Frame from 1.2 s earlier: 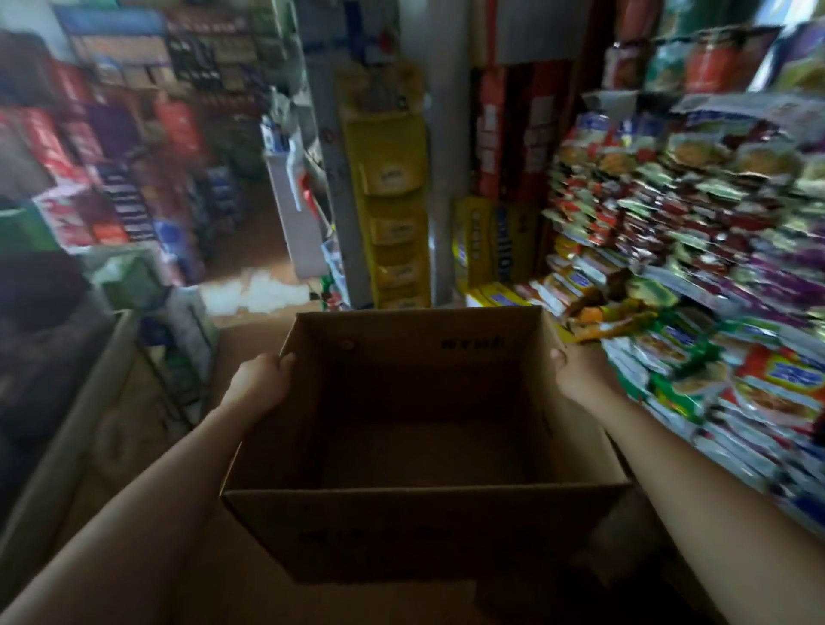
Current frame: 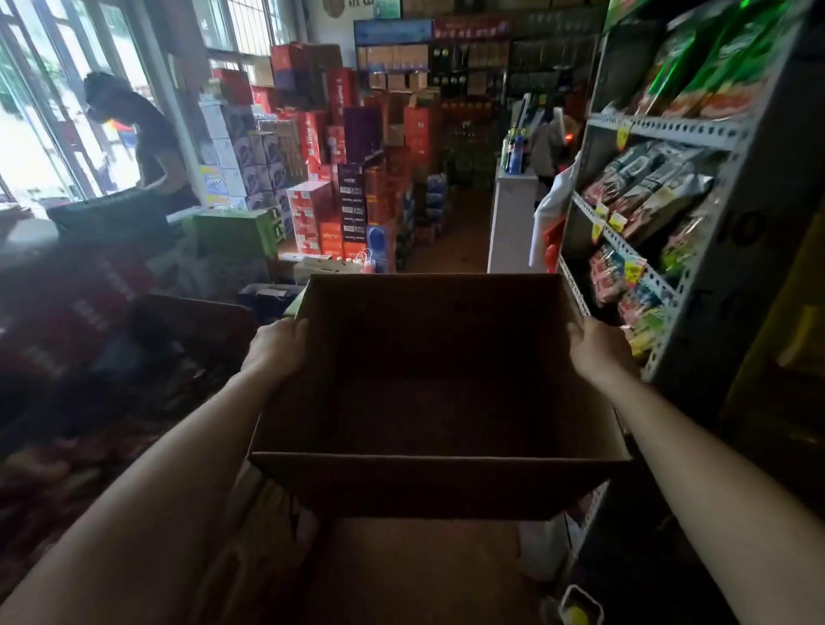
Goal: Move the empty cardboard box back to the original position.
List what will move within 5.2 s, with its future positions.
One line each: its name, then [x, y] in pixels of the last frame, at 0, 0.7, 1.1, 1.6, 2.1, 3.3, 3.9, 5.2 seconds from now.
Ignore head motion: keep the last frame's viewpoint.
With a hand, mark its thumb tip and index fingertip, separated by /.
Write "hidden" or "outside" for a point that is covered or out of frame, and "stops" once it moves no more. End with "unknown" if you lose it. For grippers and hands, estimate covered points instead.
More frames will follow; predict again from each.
empty brown cardboard box: [438, 393] [418, 257] [425, 216] [428, 191] [437, 176] [461, 162] [470, 165] [464, 215]
left hand: [306, 318]/[299, 334] [358, 217]/[352, 227] [376, 185]/[372, 194] [392, 167]/[389, 175] [408, 158]/[406, 164] [442, 153]/[442, 156] [452, 159]/[452, 162] [448, 211]/[446, 214]
right hand: [574, 322]/[584, 335] [491, 217]/[497, 227] [479, 189]/[483, 198] [469, 171]/[473, 177] [470, 159]/[473, 164] [485, 153]/[487, 157] [491, 158]/[492, 162] [482, 214]/[483, 216]

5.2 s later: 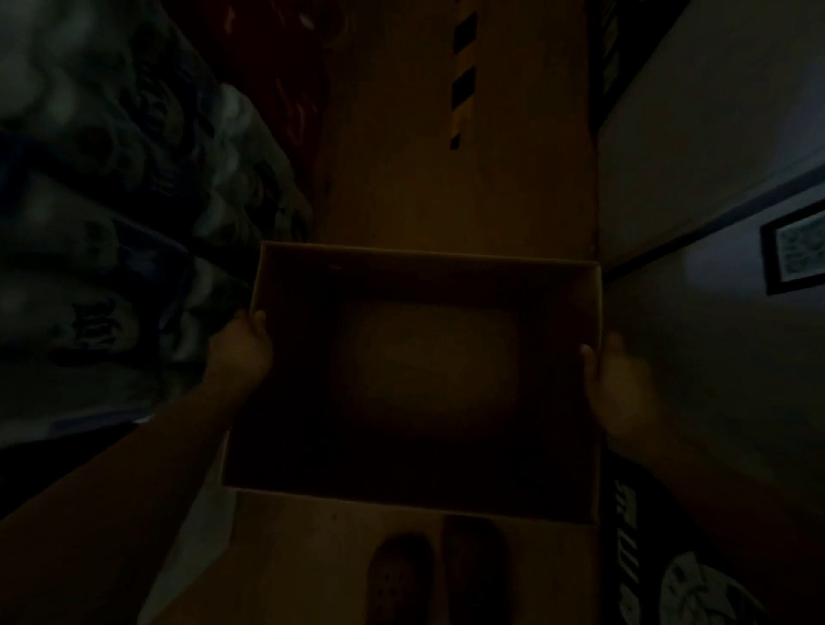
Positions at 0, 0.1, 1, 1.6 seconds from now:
empty brown cardboard box: [420, 379] [424, 376] [400, 360] [394, 365]
left hand: [258, 309]/[250, 323] [258, 314]/[249, 329] [308, 413]/[290, 373] [292, 485]/[295, 425]
right hand: [586, 345]/[594, 350] [589, 350]/[598, 353] [556, 314]/[556, 323] [535, 337]/[550, 336]

